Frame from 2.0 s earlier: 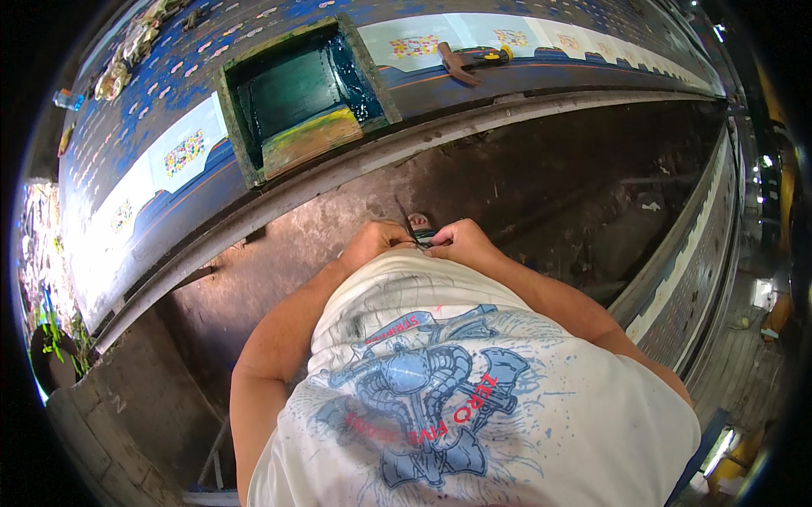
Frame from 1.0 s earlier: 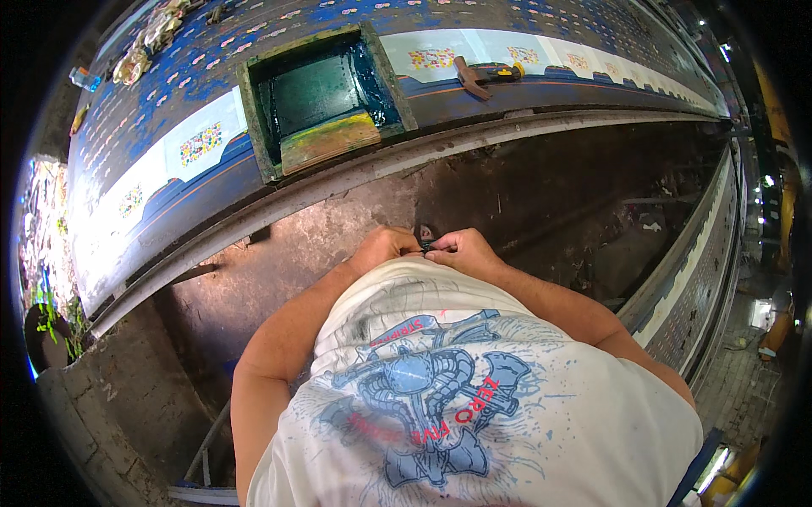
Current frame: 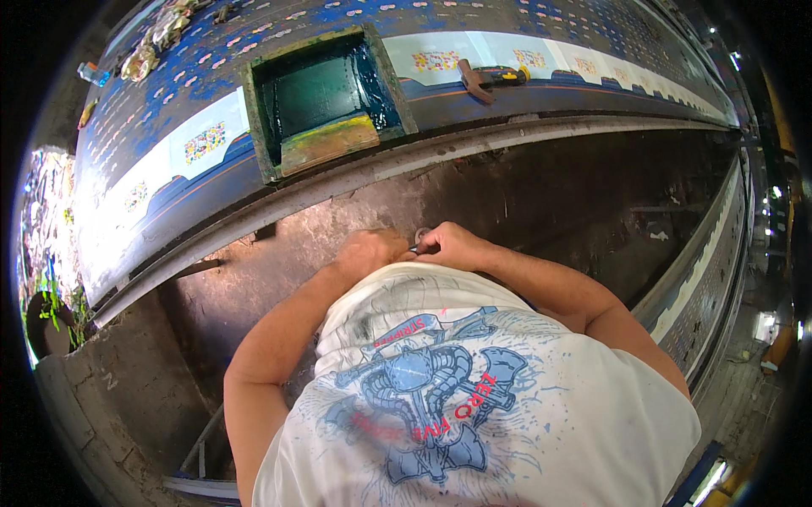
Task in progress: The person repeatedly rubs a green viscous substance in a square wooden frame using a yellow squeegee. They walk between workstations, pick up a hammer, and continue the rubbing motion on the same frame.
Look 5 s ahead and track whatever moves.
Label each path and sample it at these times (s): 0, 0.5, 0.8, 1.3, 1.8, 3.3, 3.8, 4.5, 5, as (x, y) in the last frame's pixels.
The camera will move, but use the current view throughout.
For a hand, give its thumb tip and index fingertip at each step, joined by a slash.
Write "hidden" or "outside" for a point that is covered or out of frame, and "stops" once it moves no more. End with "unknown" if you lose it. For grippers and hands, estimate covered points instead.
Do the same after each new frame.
claw hammer with black and yellow handle: (490, 77) (490, 77) (490, 77) (490, 77) (490, 77) (482, 172) (467, 193) (434, 188) (426, 191)
left hand: (410, 258)/(400, 255) (400, 265)/(394, 260) (390, 266)/(389, 262) (416, 247)/(425, 239) (420, 251)/(423, 247) (272, 143)/(264, 108) (259, 135)/(246, 112) (265, 148)/(251, 137) (266, 146)/(253, 141)
right hand: (415, 264)/(419, 257) (437, 264)/(436, 260) (449, 265)/(447, 261) (459, 257)/(455, 255) (489, 206)/(482, 202) (480, 169)/(475, 150) (461, 189)/(463, 178) (423, 180)/(430, 168) (415, 182)/(420, 174)

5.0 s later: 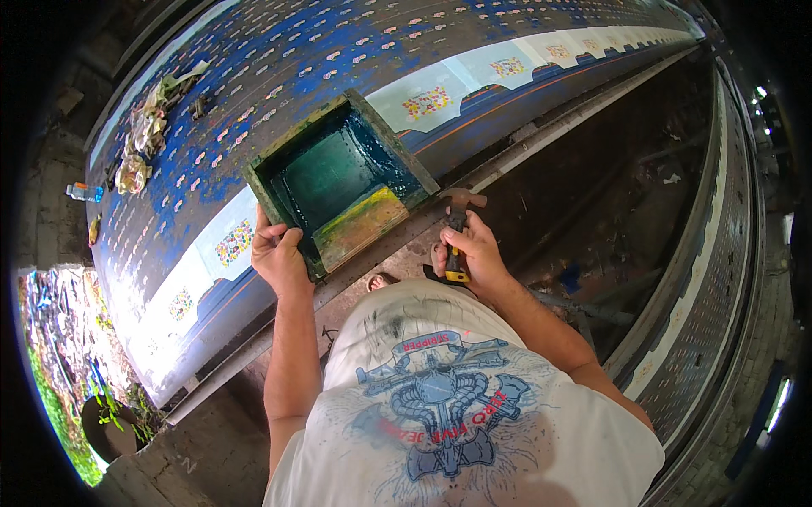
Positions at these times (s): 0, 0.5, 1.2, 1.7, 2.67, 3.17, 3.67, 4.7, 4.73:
square wooden screen frame with green ink: (337, 183) (341, 182) (341, 181) (339, 181) (339, 180) (339, 182) (337, 182) (200, 280) (197, 289)
yellow wooden squeegee: (360, 227) (360, 227) (360, 227) (360, 227) (360, 227) (360, 227) (360, 227) (242, 309) (240, 317)
claw hammer with black and yellow handle: (457, 232) (458, 224) (458, 224) (457, 223) (457, 224) (458, 222) (458, 222) (435, 105) (423, 96)
left hand: (296, 230)/(283, 230) (296, 232)/(285, 229) (292, 235)/(283, 240) (292, 238)/(283, 244) (290, 242)/(282, 247) (292, 241)/(282, 247) (295, 237)/(287, 241) (208, 352)/(204, 366) (205, 365)/(203, 377)
right hand: (446, 228)/(447, 217) (443, 224)/(441, 217) (441, 230)/(440, 223) (442, 232)/(441, 224) (442, 239)/(441, 227) (443, 238)/(442, 227) (443, 230)/(444, 224) (438, 122)/(429, 100) (430, 112)/(416, 87)

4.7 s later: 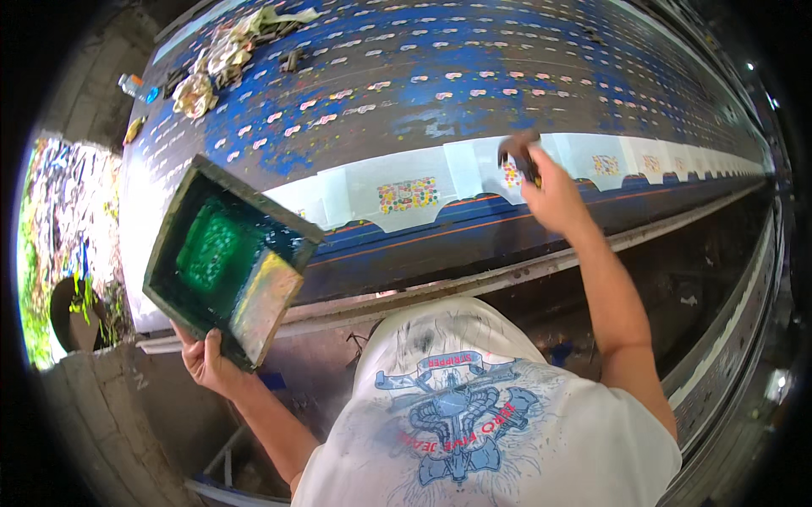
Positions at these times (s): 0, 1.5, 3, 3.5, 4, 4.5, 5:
square wooden screen frame with green ink: (230, 261) (492, 175) (524, 180) (516, 181) stops
yellow wooden squeegee: (266, 305) (513, 232) (551, 236) (539, 234) (544, 219) (524, 153) (540, 236)
claw hammer with black and yellow handle: (524, 162) (452, 63) stops
left hand: (211, 330)/(206, 342) (441, 207)/(436, 211) (483, 204)/(484, 204) (471, 212)/(470, 214) (468, 223)/(469, 221) (468, 221)/(470, 219) (471, 217)/(469, 192)
right hand: (523, 182)/(521, 150) (563, 222)/(559, 200) (576, 282)/(579, 268) (556, 251)/(546, 236) (563, 219)/(546, 214) (548, 161)/(526, 149) (553, 249)/(537, 232)

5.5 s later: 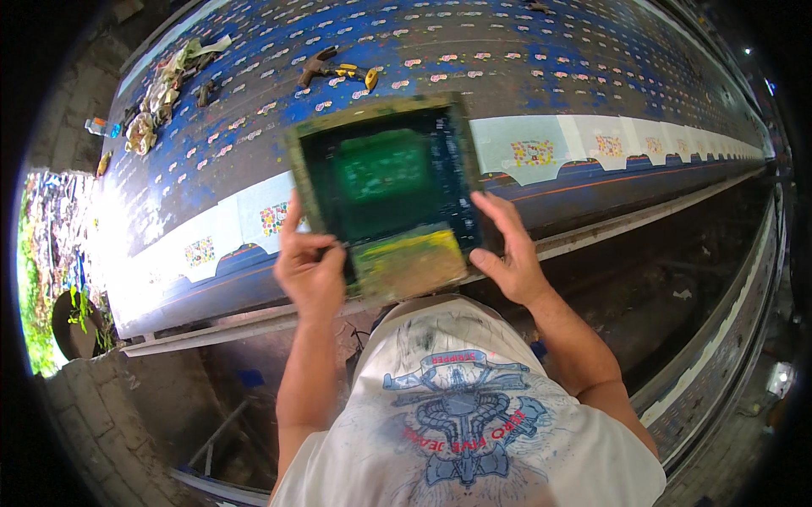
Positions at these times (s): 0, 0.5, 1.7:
square wooden screen frame with green ink: (387, 190) (267, 281) (265, 287)
yellow wooden squeegee: (409, 262) (298, 355) (294, 356)
left hand: (332, 247)/(326, 244) (239, 350)/(226, 356) (241, 346)/(229, 353)
right hand: (469, 256)/(476, 197) (370, 346)/(330, 300) (360, 354)/(324, 308)

